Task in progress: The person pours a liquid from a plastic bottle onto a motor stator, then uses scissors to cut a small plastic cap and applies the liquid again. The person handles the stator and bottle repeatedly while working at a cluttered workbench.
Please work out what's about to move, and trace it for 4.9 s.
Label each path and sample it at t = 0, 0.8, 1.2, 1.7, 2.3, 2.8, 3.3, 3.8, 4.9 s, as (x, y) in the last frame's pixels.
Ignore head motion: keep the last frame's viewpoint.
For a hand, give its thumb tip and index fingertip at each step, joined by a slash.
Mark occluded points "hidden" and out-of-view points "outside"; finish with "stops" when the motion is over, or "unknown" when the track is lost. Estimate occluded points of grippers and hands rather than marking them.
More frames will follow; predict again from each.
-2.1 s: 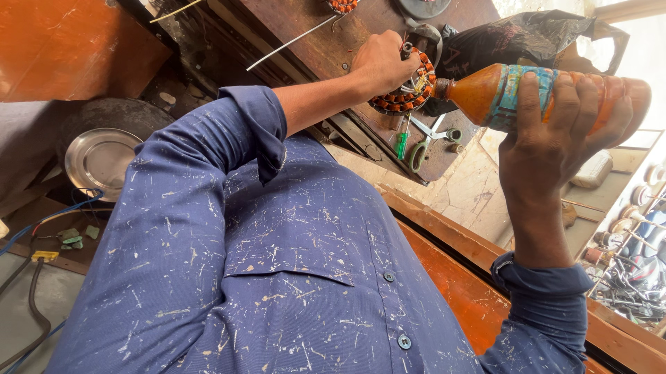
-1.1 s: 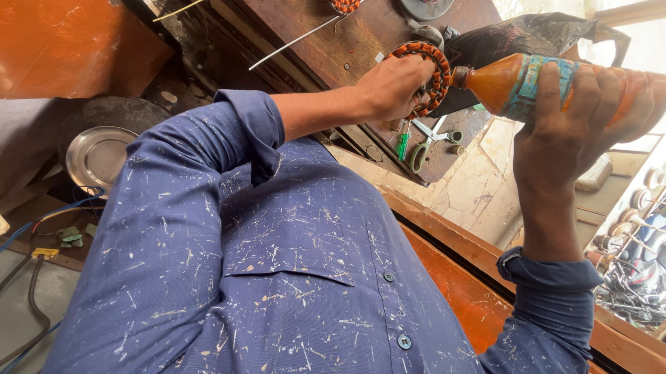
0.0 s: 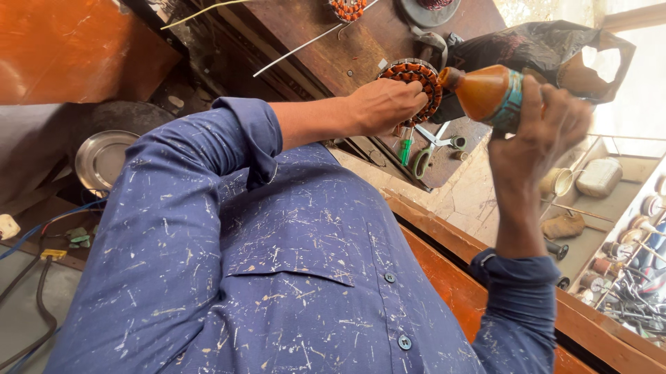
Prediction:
plastic bottle of amber liquid with blue label: (502, 97) (456, 156) (450, 159) (439, 152) (431, 138) (435, 131) (441, 153) (436, 159) (427, 169)
round motor stator with copper windings: (411, 89) (358, 60) (349, 55) (359, 52) (391, 62) stops
small orange plastic cap: hidden (443, 175) (427, 194) (424, 188) (411, 176) (406, 153) (426, 159) (446, 179) (467, 198)
left hand: (399, 113)/(411, 102) (362, 77)/(357, 61) (355, 63)/(347, 51) (354, 61)/(347, 34) (413, 173)/(447, 113) (424, 169)/(460, 101) (429, 194)/(463, 118) (415, 180)/(453, 134) (412, 196)/(456, 155)
right hand: (502, 119)/(527, 84) (420, 156)/(479, 146) (417, 163)/(472, 154) (394, 157)/(459, 143) (394, 143)/(454, 130) (384, 146)/(451, 122) (382, 162)/(453, 139) (452, 198)/(476, 171) (467, 204)/(475, 191)

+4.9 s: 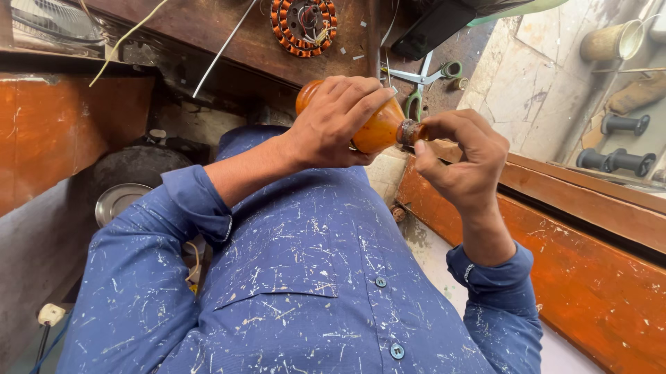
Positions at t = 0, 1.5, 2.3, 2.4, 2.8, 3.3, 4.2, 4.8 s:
plastic bottle of amber liquid with blue label: (359, 117) (371, 117) (358, 62) (350, 59) (336, 59) (341, 38) stops
small orange plastic cap: (421, 132) (446, 121) (418, 90) (423, 91) (423, 86) (420, 96) (405, 107) (406, 114)
left hand: (371, 147)/(389, 89) (380, 147)/(386, 84) (375, 88)/(351, 34) (368, 84)/(342, 31) (355, 90)/(322, 29) (381, 124)/(359, 80) (398, 119)/(404, 90) (393, 126)/(407, 100)
right hand: (422, 140)/(429, 121) (473, 117)/(444, 120) (440, 88)/(418, 93) (444, 89)/(423, 91) (440, 93)/(427, 78) (435, 110)/(423, 84) (411, 124)/(432, 102) (405, 127)/(421, 109)

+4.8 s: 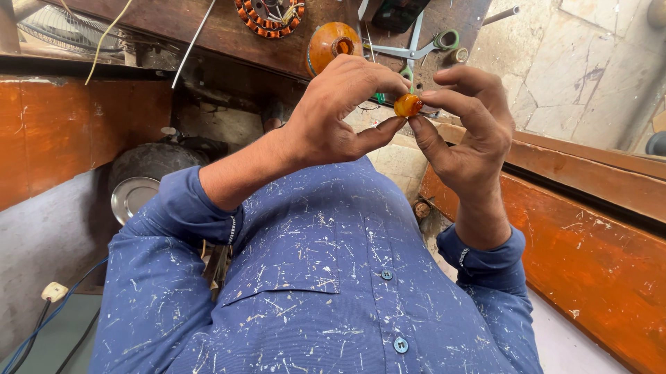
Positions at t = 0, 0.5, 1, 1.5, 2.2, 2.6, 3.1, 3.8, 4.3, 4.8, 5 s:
small orange plastic cap: (408, 105) (408, 108) (410, 112) (411, 103) (336, 47) (326, 44) (351, 64) (440, 108) (453, 113) (461, 120) (470, 126)
green-handled scissors: (413, 54) (413, 54) (413, 54) (413, 54) (413, 54) (399, 29) (480, 47) (481, 172) (572, 189) (547, 177) (531, 184)
left hand: (396, 119)/(404, 92) (399, 121)/(403, 94) (404, 124)/(410, 98) (397, 116)/(406, 88) (330, 61)/(327, 32) (322, 60)/(319, 32) (343, 76)/(345, 51) (436, 116)/(444, 95) (442, 124)/(454, 101) (449, 131)/(465, 108) (454, 135)/(476, 112)
right hand: (411, 118)/(425, 97) (409, 123)/(425, 105) (408, 126)/(426, 108) (420, 122)/(443, 101) (374, 49)/(389, 40) (373, 56)/(399, 41) (445, 64)/(457, 51) (441, 171)/(440, 169) (523, 200)/(531, 164) (437, 184)/(480, 148) (400, 200)/(460, 147)

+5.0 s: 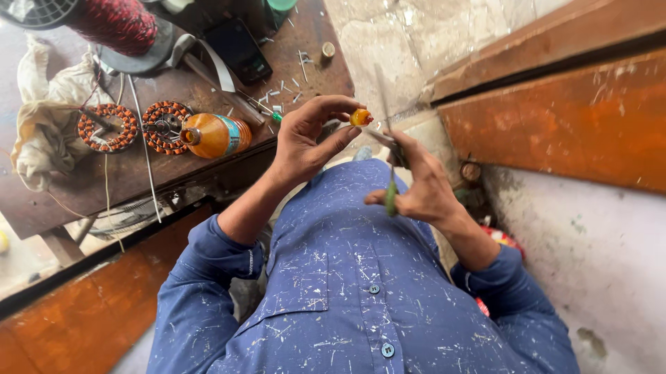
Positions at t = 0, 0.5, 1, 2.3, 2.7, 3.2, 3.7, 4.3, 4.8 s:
small orange plastic cap: (360, 117) (372, 119) (372, 119) (369, 103) (363, 96) (363, 86) (361, 87) (355, 81) (359, 78)
green-handled scissors: (392, 143) (426, 125) (447, 113) (469, 122) (455, 133) (460, 120) (456, 121) stops
left hand: (354, 132)/(355, 105) (364, 133)/(368, 107) (363, 128)/(369, 106) (365, 112)/(360, 97) (358, 107)/(357, 88) (356, 98)/(356, 77) (356, 97)/(357, 78) (350, 94)/(349, 70) (356, 90)/(357, 69)
right hand: (367, 203)/(391, 130) (353, 194)/(387, 117) (363, 167)/(391, 110) (366, 193)/(386, 125) (372, 199)/(371, 138) (363, 185)/(381, 129) (361, 185)/(379, 127) (358, 182)/(381, 128) (360, 172)/(393, 117)

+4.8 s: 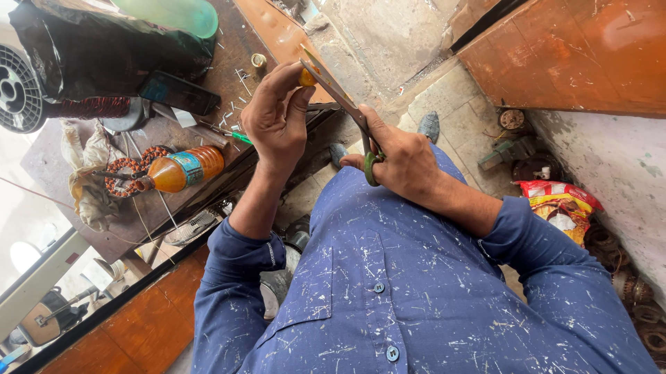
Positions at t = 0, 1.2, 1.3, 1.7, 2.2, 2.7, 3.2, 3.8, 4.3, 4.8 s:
small orange plastic cap: (308, 76) (297, 79) (296, 79) (292, 77) (294, 78) (288, 67) (290, 58) (301, 50) (310, 62) (303, 65)
green-handled scissors: (361, 119) (367, 116) (365, 115) (366, 110) (377, 115) (369, 133) (357, 138) (354, 129) (356, 135) (353, 135)
left hand: (310, 88)/(301, 68) (280, 81)/(301, 69) (278, 79)/(300, 70) (278, 78)/(294, 71) (290, 92)/(284, 67) (276, 79)/(288, 67) (274, 68)/(290, 54) (290, 61)/(307, 47) (294, 61)/(317, 62) (289, 64)/(311, 67)
right hand: (346, 167)/(364, 101) (355, 161)/(369, 95) (356, 158)/(370, 95) (360, 145)/(375, 93) (360, 159)/(367, 111) (380, 181)/(348, 140) (381, 162)/(344, 153) (388, 139)/(337, 146) (360, 159)/(342, 145) (364, 160)/(340, 143)

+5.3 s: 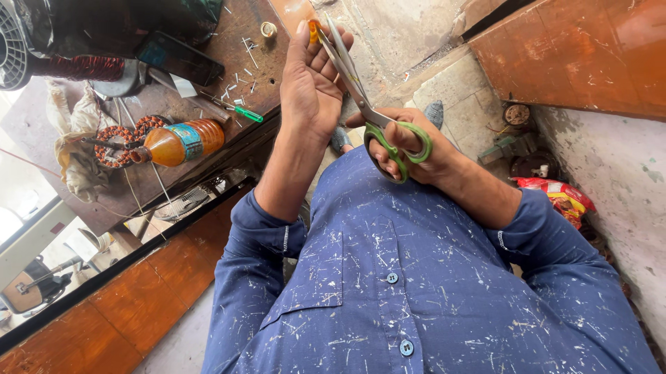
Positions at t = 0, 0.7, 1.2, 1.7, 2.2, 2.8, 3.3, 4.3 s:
small orange plastic cap: (313, 31) (317, 33) (321, 43) (323, 60) (289, 63) (287, 72) (291, 72) (305, 73)
green-handled scissors: (367, 111) (372, 110) (373, 106) (375, 105) (391, 135) (383, 111) (389, 104) (360, 98)
left hand: (300, 29)/(323, 29) (304, 33)/(325, 35) (308, 41)/(326, 43) (326, 70)/(332, 54) (305, 78)/(283, 51) (295, 75)/(267, 60) (303, 80)/(273, 60) (309, 86)/(294, 62)
right hand: (398, 128)/(351, 125) (403, 125)/(358, 129) (390, 118)/(367, 126) (363, 167)/(375, 109) (382, 188)/(371, 123) (370, 164)/(385, 93) (375, 147)/(394, 84) (347, 161)/(358, 84)

